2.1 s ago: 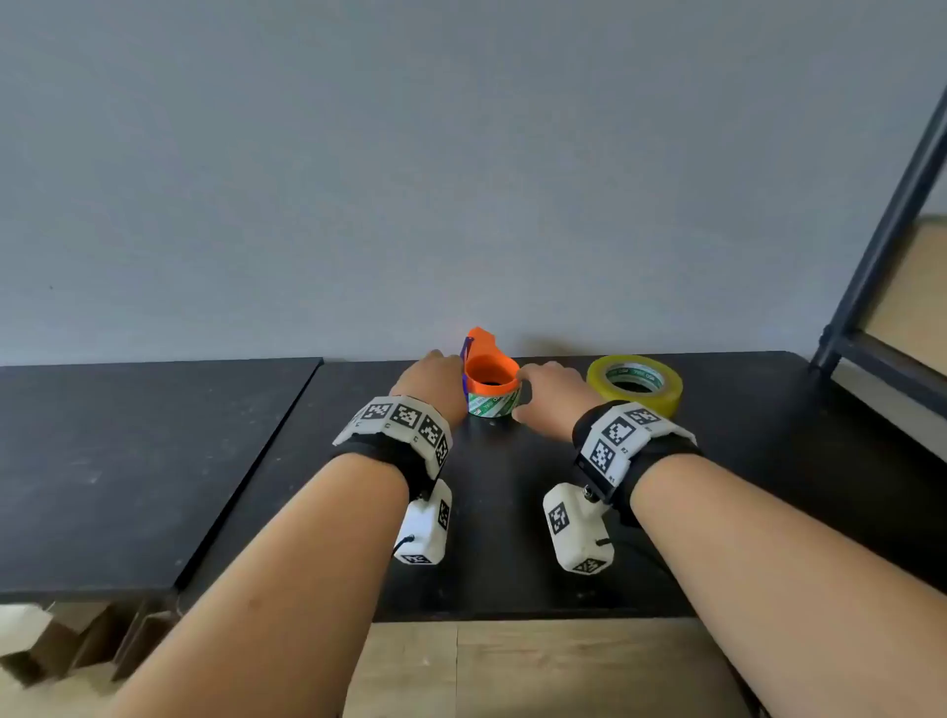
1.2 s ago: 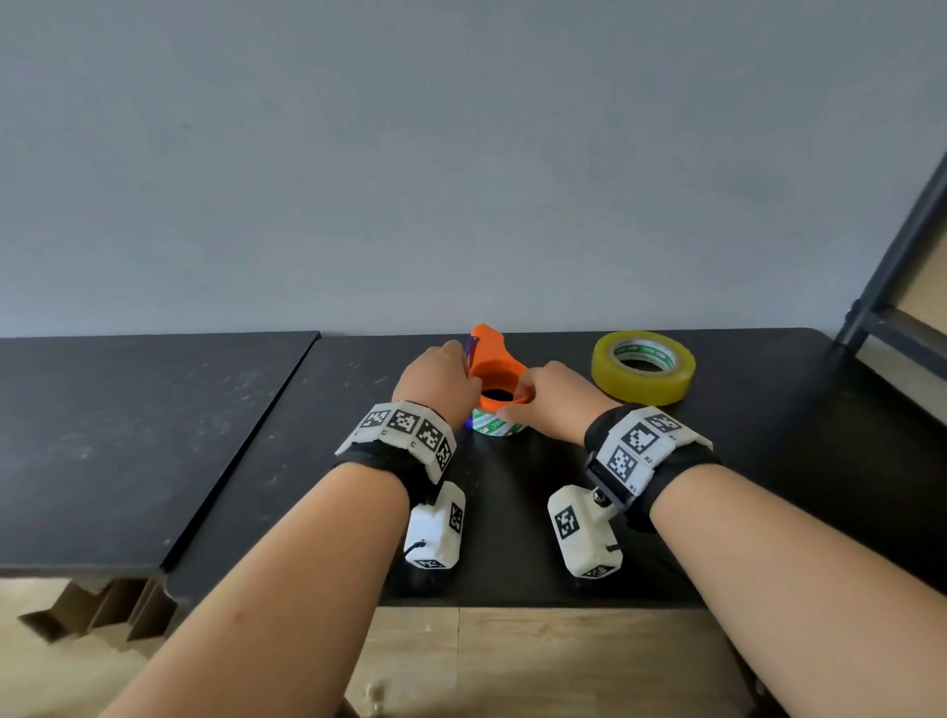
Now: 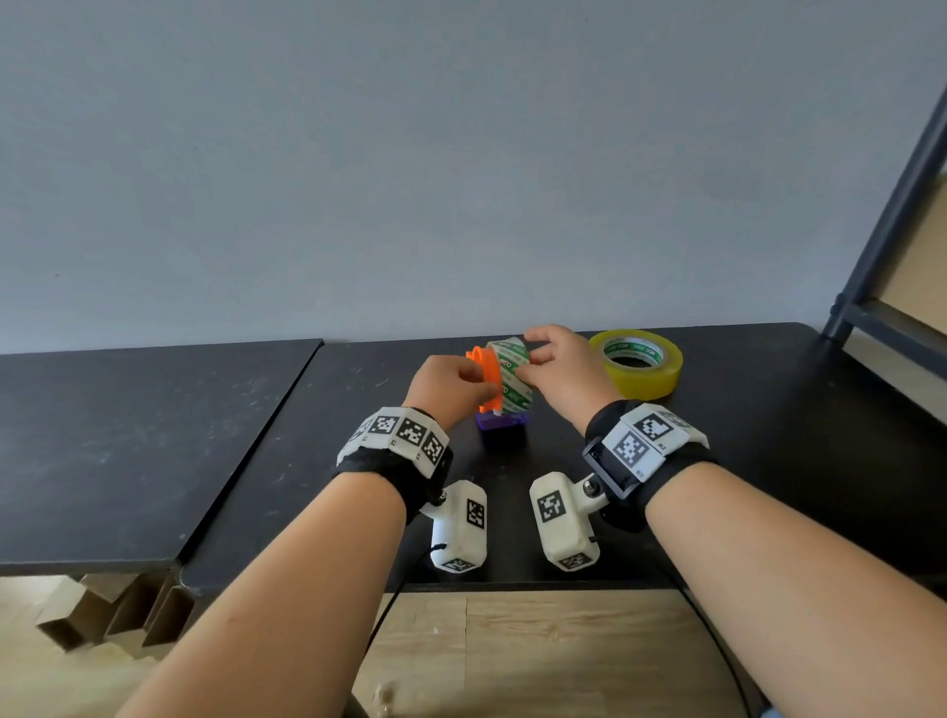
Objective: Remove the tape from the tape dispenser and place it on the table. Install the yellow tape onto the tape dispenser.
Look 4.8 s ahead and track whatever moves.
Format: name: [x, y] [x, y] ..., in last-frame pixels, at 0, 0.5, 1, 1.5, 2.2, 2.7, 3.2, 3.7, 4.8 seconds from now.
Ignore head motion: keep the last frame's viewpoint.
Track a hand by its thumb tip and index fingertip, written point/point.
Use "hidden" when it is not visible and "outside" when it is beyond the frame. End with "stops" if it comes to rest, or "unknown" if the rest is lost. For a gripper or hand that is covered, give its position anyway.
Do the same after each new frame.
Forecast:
orange and purple tape dispenser: [490, 388] [477, 379] [486, 377] [449, 350] [454, 350] [449, 384] [449, 384] [455, 347] [445, 359]
green and white tape roll: [511, 375] [502, 375] [517, 370] [525, 360] [537, 365] [690, 390] [787, 410] [742, 416] [742, 416]
yellow tape roll: [636, 361] [636, 361] [636, 361] [636, 361] [636, 361] [636, 361] [636, 361] [635, 357] [603, 366]
left hand: [495, 388]/[483, 397] [472, 376]/[475, 384] [474, 366]/[473, 372] [440, 358]/[441, 353] [471, 387]/[481, 377] [596, 381]/[602, 377] [590, 371]/[594, 371] [472, 380]/[478, 365] [481, 385]/[480, 378]
right hand: [520, 367]/[526, 335] [505, 375]/[510, 369] [528, 356]/[519, 362] [537, 360]/[527, 351] [562, 378]/[547, 355] [707, 395]/[689, 386] [703, 387]/[684, 372] [596, 382]/[583, 374] [587, 387]/[585, 402]

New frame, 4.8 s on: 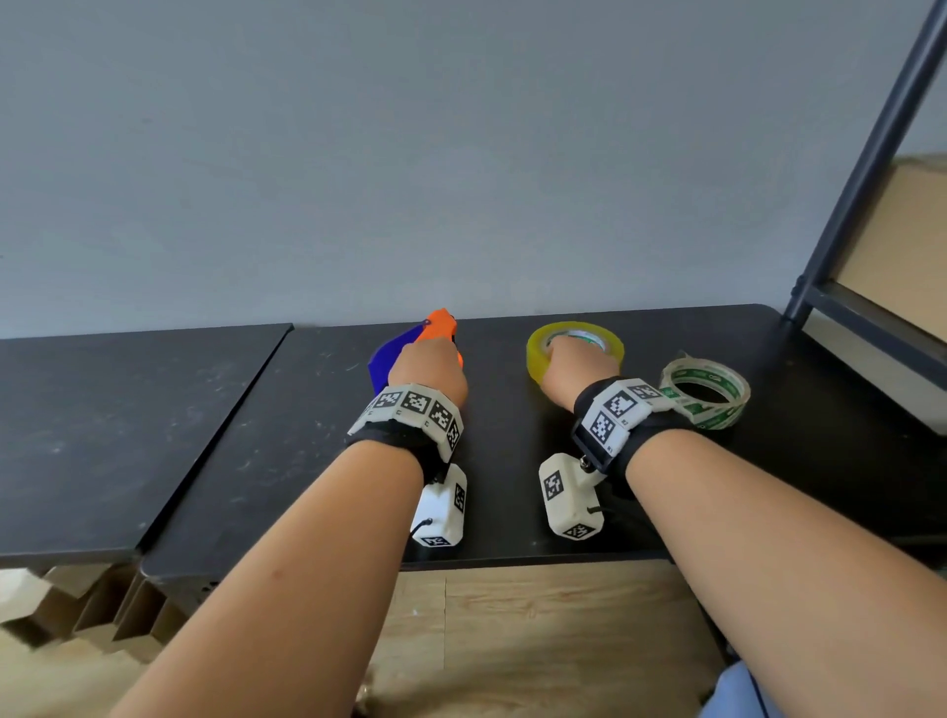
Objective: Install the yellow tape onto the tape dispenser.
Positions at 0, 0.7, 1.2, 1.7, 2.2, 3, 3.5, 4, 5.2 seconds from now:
orange and purple tape dispenser: [414, 340] [448, 347] [434, 364] [429, 374] [436, 379] [450, 373] [434, 373] stops
yellow tape roll: [574, 348] [522, 319] [512, 325] [506, 321] [504, 328] [513, 298] [489, 287] [485, 302] [459, 335]
left hand: [452, 367]/[450, 359] [416, 321]/[422, 327] [392, 394]/[396, 404] [404, 378]/[406, 375] [411, 381]/[418, 379] [421, 324]/[434, 324] [458, 282]/[473, 303] [478, 293]/[487, 299] [438, 296]/[445, 268]
right hand: [556, 368]/[555, 382] [523, 332]/[523, 339] [509, 348]/[511, 341] [506, 344]/[505, 336] [502, 361]/[486, 335] [512, 340]/[503, 312] [502, 337]/[495, 304] [495, 329]/[489, 305] [478, 289]/[474, 276]

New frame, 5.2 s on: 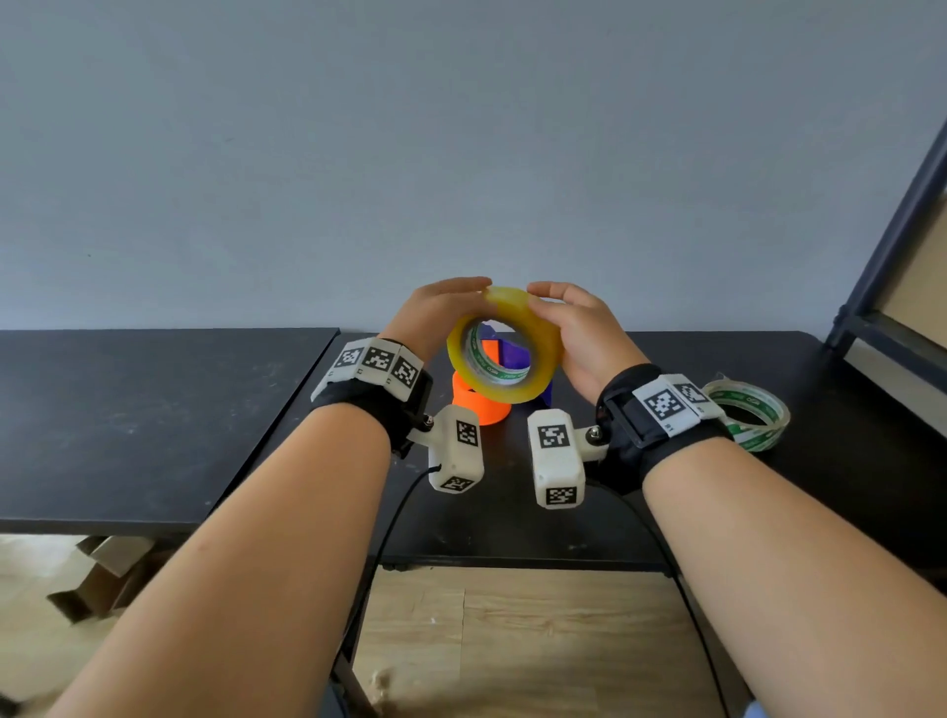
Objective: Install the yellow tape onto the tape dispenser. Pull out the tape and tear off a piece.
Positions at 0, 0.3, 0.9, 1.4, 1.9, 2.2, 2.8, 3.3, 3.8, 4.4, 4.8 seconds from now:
orange and purple tape dispenser: [491, 388] [491, 388] [491, 388] [491, 388] [491, 388] [490, 360] [523, 352] [526, 357] [519, 374] stops
yellow tape roll: [503, 345] [503, 354] [482, 351] [482, 383] [484, 394] [488, 396] [494, 365] [497, 352] [497, 351] [502, 351] [509, 353]
left hand: [490, 307]/[496, 281] [491, 320]/[495, 289] [451, 333]/[456, 348] [462, 355]/[451, 386] [463, 362]/[436, 392] [476, 378]/[452, 399] [499, 333]/[453, 320] [511, 359]/[486, 317] [513, 371]/[507, 359] [514, 372]/[510, 352] [518, 379]/[518, 359]
right hand: [527, 302]/[523, 290] [527, 295]/[524, 299] [506, 338]/[516, 332] [505, 356]/[509, 359] [497, 358]/[520, 346] [502, 376]/[523, 367] [514, 379]/[525, 387] [543, 326]/[537, 328] [512, 332]/[522, 332] [532, 330]/[528, 345] [544, 332]/[539, 341]

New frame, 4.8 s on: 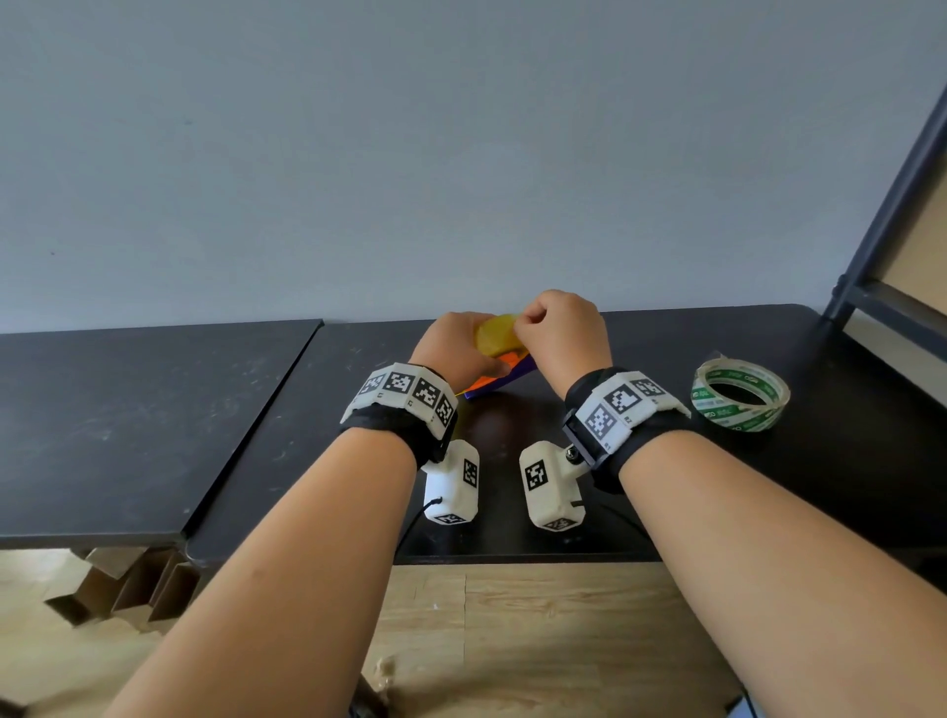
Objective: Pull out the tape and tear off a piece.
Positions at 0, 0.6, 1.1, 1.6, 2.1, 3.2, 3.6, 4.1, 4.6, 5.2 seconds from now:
orange and purple tape dispenser: [499, 370] [505, 366] [495, 349] [493, 347] [505, 343] [518, 348] [517, 336] [517, 351] stops
left hand: [506, 367]/[505, 346] [501, 371]/[509, 335] [498, 351]/[483, 320] [501, 360]/[484, 326] [498, 359]/[478, 320] [503, 361]/[490, 322] [507, 362]/[485, 325] [512, 375]/[496, 336] [509, 367]/[492, 341] [504, 373]/[489, 332]
right hand: [532, 317]/[527, 326] [541, 314]/[538, 329] [517, 300]/[515, 313] [559, 298]/[540, 309] [530, 306]/[521, 302] [521, 302]/[514, 309] [539, 322]/[539, 327] [556, 324]/[559, 339] [553, 323]/[546, 335] [545, 310]/[540, 328]

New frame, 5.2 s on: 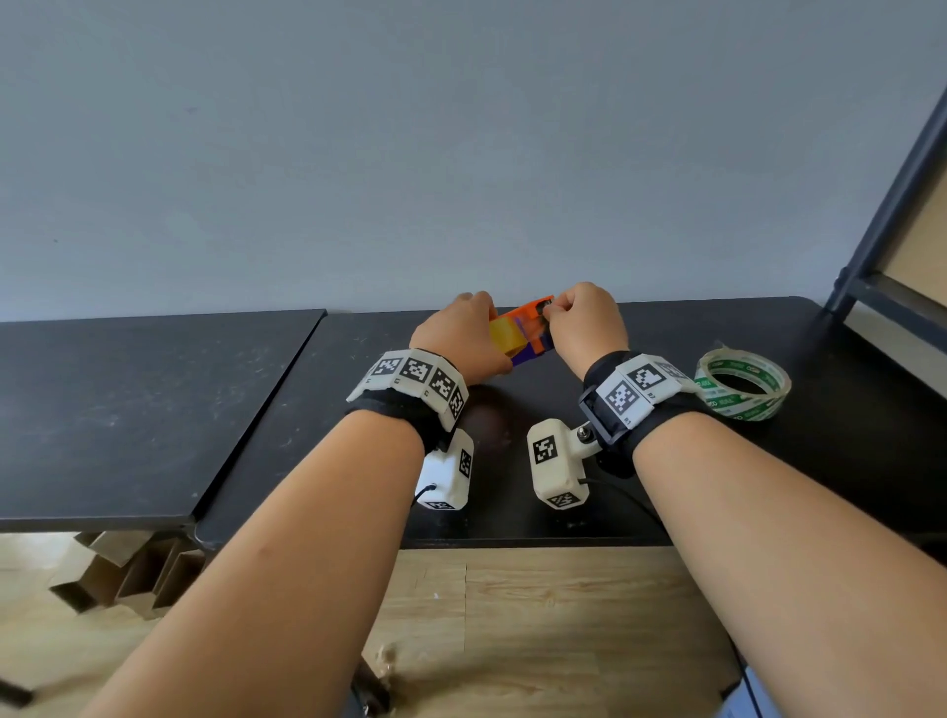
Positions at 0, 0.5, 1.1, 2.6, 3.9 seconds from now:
left hand: [509, 361]/[494, 320] [515, 351]/[492, 321] [510, 347]/[492, 317] [507, 345]/[487, 319] [513, 337]/[480, 306]
right hand: [550, 299]/[545, 317] [558, 295]/[557, 310] [552, 286]/[553, 293] [554, 313]/[563, 295] [560, 285]/[576, 277]

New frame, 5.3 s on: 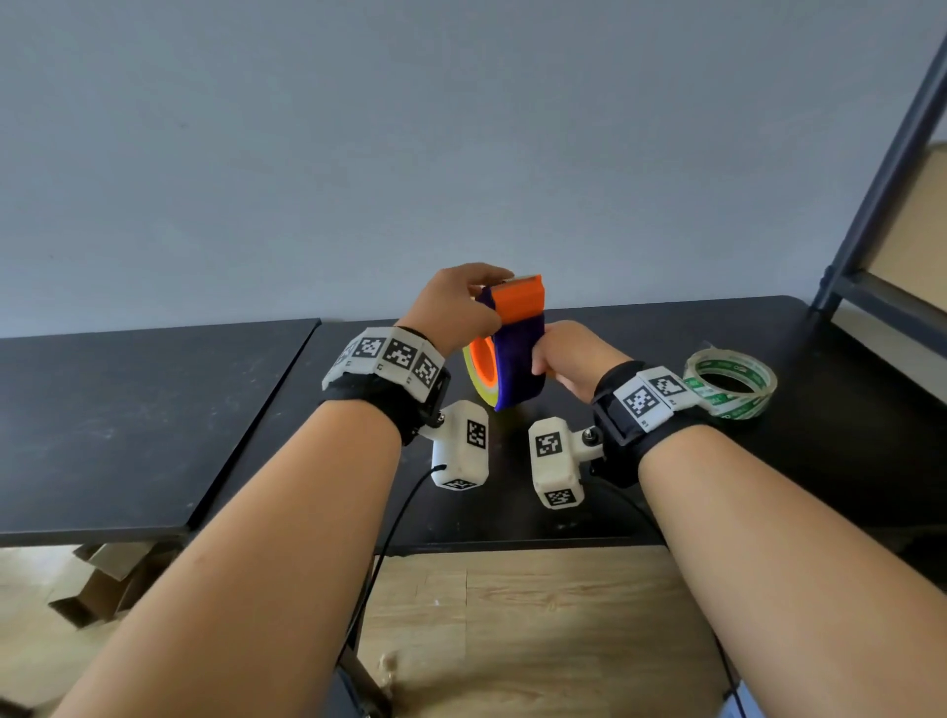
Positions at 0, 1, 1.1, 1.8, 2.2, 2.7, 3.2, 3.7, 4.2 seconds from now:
orange and purple tape dispenser: [512, 338] [482, 337] [482, 334] [485, 336] [491, 333] [492, 330] [492, 310] [459, 353] [469, 362]
yellow tape roll: [482, 366] [491, 379] [496, 376] [506, 381] [511, 377] [509, 373] [516, 364] [514, 375] [512, 386]
left hand: [485, 322]/[512, 278] [428, 261]/[434, 266] [420, 263]/[426, 270] [404, 245]/[413, 252] [443, 249]/[450, 252] [450, 260]/[457, 266] [426, 253]/[435, 268] [385, 280]/[397, 287] [431, 280]/[442, 287]
right hand: [532, 372]/[528, 354] [480, 316]/[494, 348] [484, 310]/[493, 338] [486, 312]/[501, 346] [494, 306]/[510, 342] [501, 299]/[522, 336] [486, 315]/[502, 330] [461, 374]/[482, 358] [477, 305]/[476, 311]

